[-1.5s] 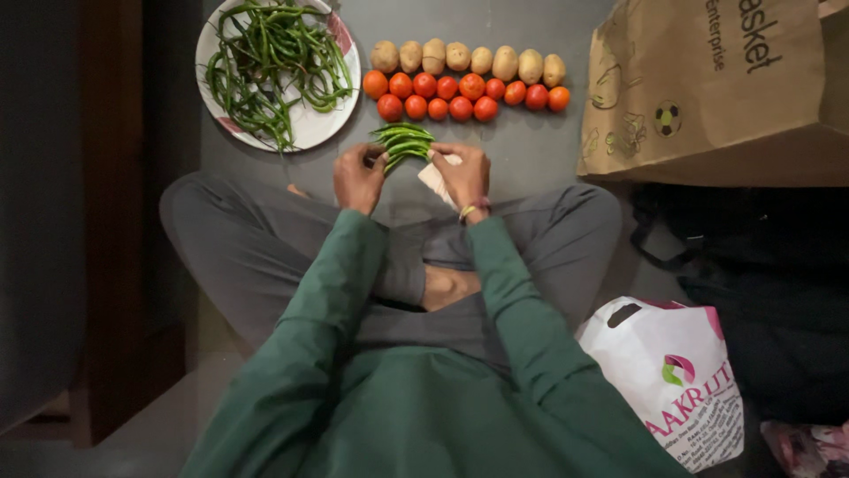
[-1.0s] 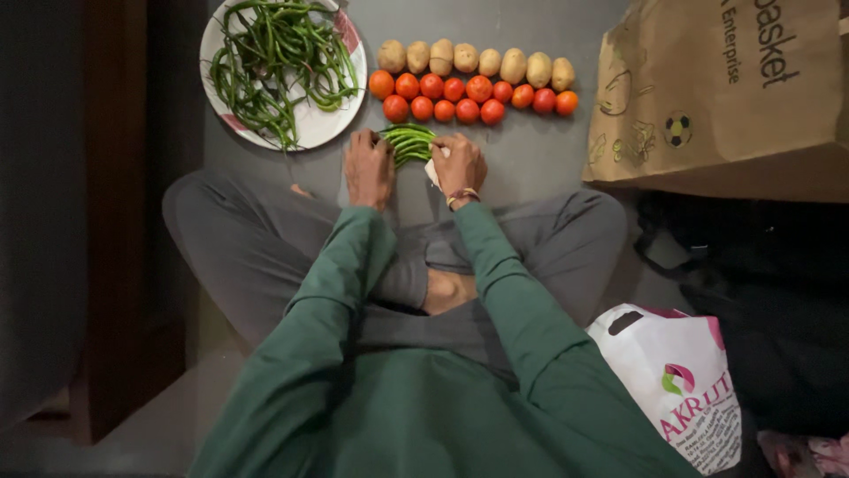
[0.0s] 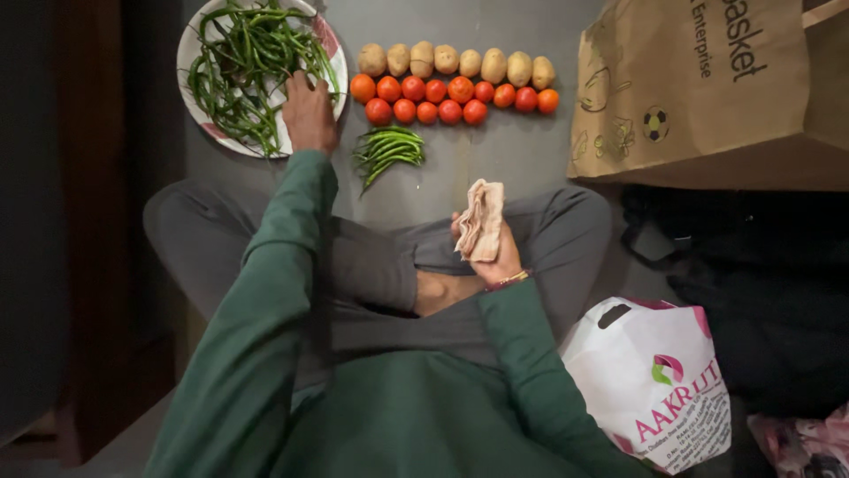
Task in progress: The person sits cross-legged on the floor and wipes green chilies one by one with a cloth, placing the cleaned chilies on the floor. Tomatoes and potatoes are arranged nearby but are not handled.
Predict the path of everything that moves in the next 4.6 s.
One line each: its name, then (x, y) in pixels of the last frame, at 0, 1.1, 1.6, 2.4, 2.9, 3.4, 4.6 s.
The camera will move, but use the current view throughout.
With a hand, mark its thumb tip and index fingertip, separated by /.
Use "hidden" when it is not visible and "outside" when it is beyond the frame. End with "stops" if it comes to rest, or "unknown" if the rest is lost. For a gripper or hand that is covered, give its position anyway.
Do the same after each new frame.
pale pink cloth: (480, 219) (480, 210) (452, 195) (465, 194) (457, 205) (453, 210) (443, 210)
curved green chili: hidden (378, 115) (453, 189) (440, 205) (436, 208) (429, 218) (438, 206)
left hand: (324, 109)/(323, 91) (358, 119)/(352, 110) (439, 204)/(435, 188) (425, 213)/(425, 201) (419, 205)/(415, 191) (430, 215)/(424, 205) (410, 209)/(402, 198)
right hand: (493, 208)/(478, 197) (491, 215)/(475, 191) (465, 207)/(458, 183) (466, 192)/(470, 182) (458, 205)/(458, 190) (448, 211)/(455, 195) (451, 217)/(442, 195)

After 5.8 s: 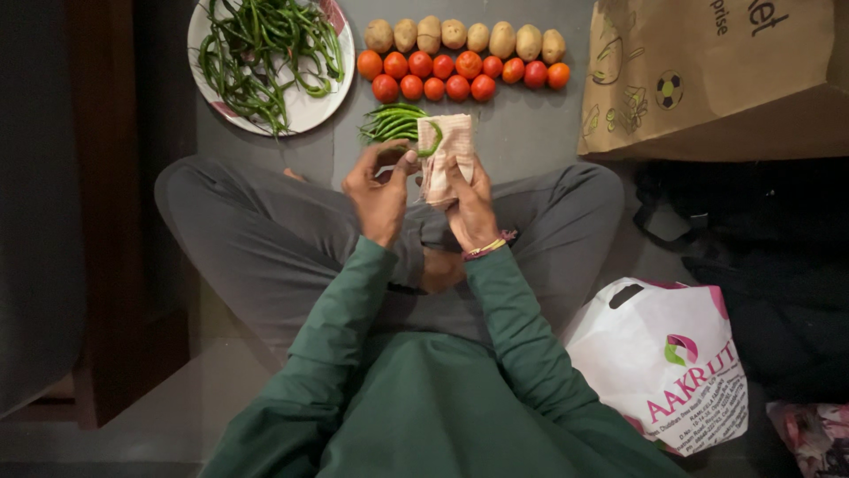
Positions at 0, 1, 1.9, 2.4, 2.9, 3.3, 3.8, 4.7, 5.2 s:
pale pink cloth: (447, 157) (467, 145) (439, 164) (456, 163) (440, 182) (462, 177) (439, 176) (430, 167) (451, 157)
curved green chili: (435, 143) (444, 160) (439, 166) (432, 171) (435, 179) (429, 182) (439, 172) (425, 141) (434, 176)
left hand: (411, 153)/(406, 143) (417, 162)/(411, 150) (413, 159)/(410, 149) (407, 157)/(404, 151) (412, 161)/(406, 144) (411, 160)/(405, 143) (418, 157)/(412, 142) (419, 162)/(408, 155) (423, 185)/(434, 162)
right hand: (454, 158)/(445, 145) (491, 129)/(468, 145) (448, 159)/(441, 143) (464, 163)/(459, 140) (449, 175)/(436, 158) (474, 173)/(461, 152) (447, 174)/(436, 156) (441, 168)/(431, 161) (445, 158)/(447, 148)

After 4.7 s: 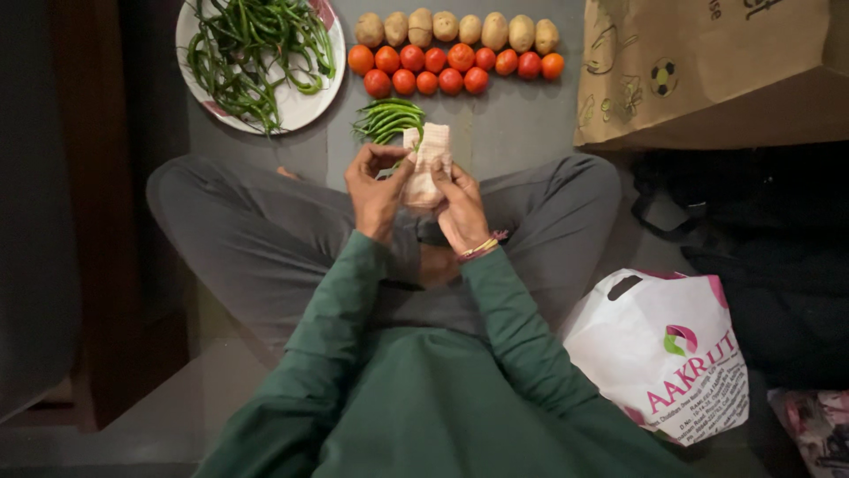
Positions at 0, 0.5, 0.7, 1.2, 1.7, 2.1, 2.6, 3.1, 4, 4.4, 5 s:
pale pink cloth: (426, 165) (446, 154) (441, 154) (443, 148) (427, 153) (430, 164) (428, 165) (454, 203) (429, 191) (405, 139) (421, 134)
curved green chili: (419, 138) (429, 173) (426, 175) (414, 140) (403, 136) (363, 120) (380, 131) (359, 136) (411, 156) (392, 118) (393, 113)
left hand: (414, 160)/(403, 153) (418, 183)/(429, 159) (411, 193)/(428, 168) (417, 167)/(415, 150) (417, 155)/(406, 140) (385, 132)/(377, 125) (399, 143)/(393, 137) (375, 142)/(373, 136) (403, 158)/(394, 146) (375, 120)/(374, 111) (374, 104)/(363, 92)
right hand: (437, 165)/(426, 158) (440, 155)/(442, 145) (433, 158)/(437, 147) (459, 144)/(448, 137) (422, 162)/(418, 144) (424, 170)/(418, 157) (417, 173)/(414, 160) (453, 166)/(442, 177) (423, 163)/(427, 160) (406, 108)/(414, 108) (434, 101)/(429, 108)

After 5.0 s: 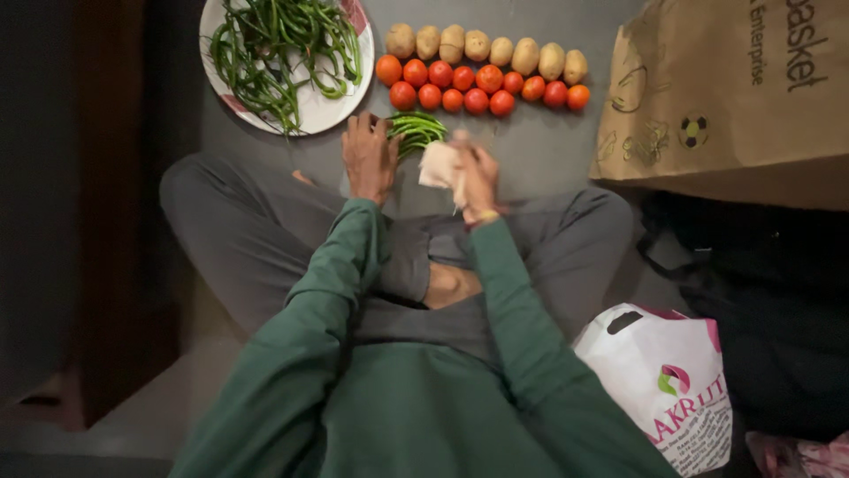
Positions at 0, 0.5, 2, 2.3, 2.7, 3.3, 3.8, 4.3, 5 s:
pale pink cloth: (442, 169) (498, 210) (495, 208) (494, 209) (495, 211) (482, 205) (484, 202) (475, 196) (478, 198)
long straight green chili: (354, 56) (354, 56) (354, 56) (354, 56) (354, 56) (364, 53) (386, 70) (473, 183) (475, 199)
left hand: (399, 137)/(389, 124) (341, 52)/(322, 35) (293, 66)/(292, 66) (284, 82)/(275, 80) (359, 83)/(347, 82) (361, 80)/(351, 73) (381, 106)/(376, 114) (457, 212)/(455, 214) (456, 217)/(454, 221)
right hand: (460, 139)/(452, 142) (527, 202)/(491, 190) (521, 201)/(492, 186) (521, 204)/(492, 188) (522, 204)/(493, 189) (506, 203)/(489, 186) (508, 203)/(492, 185) (495, 205)/(484, 184) (476, 197)/(474, 185)

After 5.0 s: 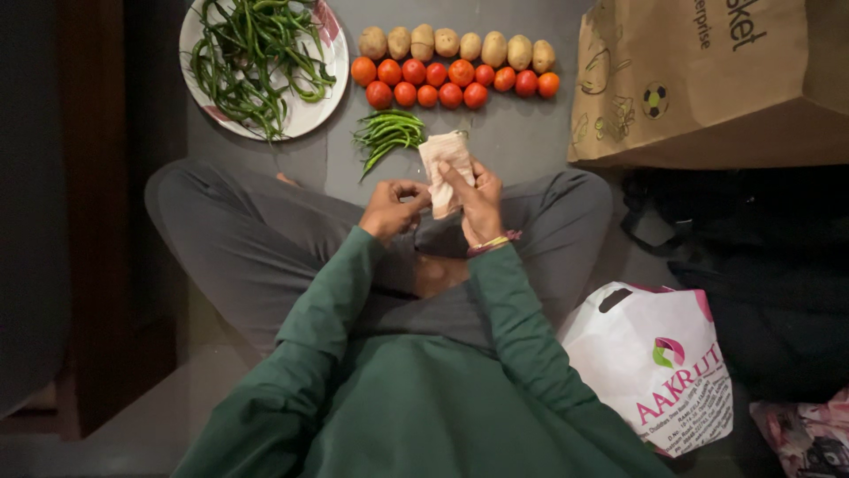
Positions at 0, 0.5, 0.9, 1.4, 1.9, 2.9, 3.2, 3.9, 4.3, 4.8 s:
pale pink cloth: (447, 169) (457, 157) (459, 165) (430, 176) (429, 178) (449, 151) (432, 157) (431, 168) (448, 161) (434, 168)
long straight green chili: (447, 174) (448, 185) (445, 195) hidden hidden (435, 187) (437, 188) (439, 189) (441, 190) (429, 192)
left hand: (431, 193)/(430, 198) (438, 202)/(441, 210) (433, 213)/(444, 217) (422, 187)/(425, 192) (420, 193)/(423, 191) (427, 207)/(436, 212) (424, 194)/(432, 195) (423, 202)/(424, 209) (433, 207)/(442, 212) (423, 202)/(429, 207)
right hand: (444, 167)/(442, 157) (463, 150)/(461, 145) (464, 158)/(454, 146) (431, 180)/(425, 177) (422, 177)/(423, 169) (449, 142)/(447, 135) (437, 156)/(431, 156) (427, 166)/(427, 153) (447, 150)/(448, 141) (437, 158)/(429, 160)

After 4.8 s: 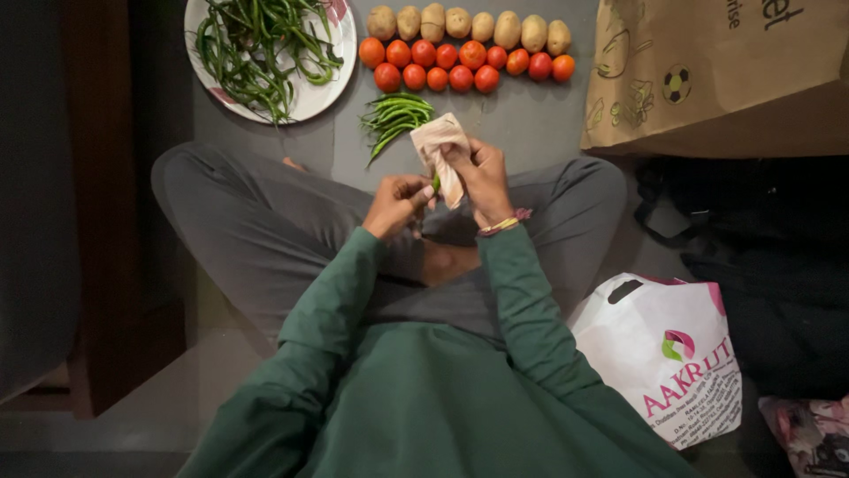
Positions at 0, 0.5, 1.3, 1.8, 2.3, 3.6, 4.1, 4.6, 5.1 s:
pale pink cloth: (442, 154) (439, 163) (432, 169) (436, 170) (442, 166) (444, 165) (433, 146) (435, 159) (445, 165)
long straight green chili: (436, 179) (424, 161) (400, 124) (404, 127) hidden (395, 131) stops
left hand: (430, 189)/(436, 194) (399, 144)/(398, 143) (377, 110)/(386, 109) (385, 112)/(389, 115) (415, 142)/(417, 139) (355, 110)/(367, 117) (412, 143)/(407, 133) (405, 137)/(407, 121) (371, 111)/(376, 116)
right hand: (445, 144)/(437, 146) (436, 157)/(434, 152) (423, 166)/(421, 159) (430, 164)/(426, 156) (434, 158)/(429, 156) (454, 151)/(439, 155) (438, 136)/(422, 140) (426, 159)/(423, 156) (444, 161)/(438, 162)

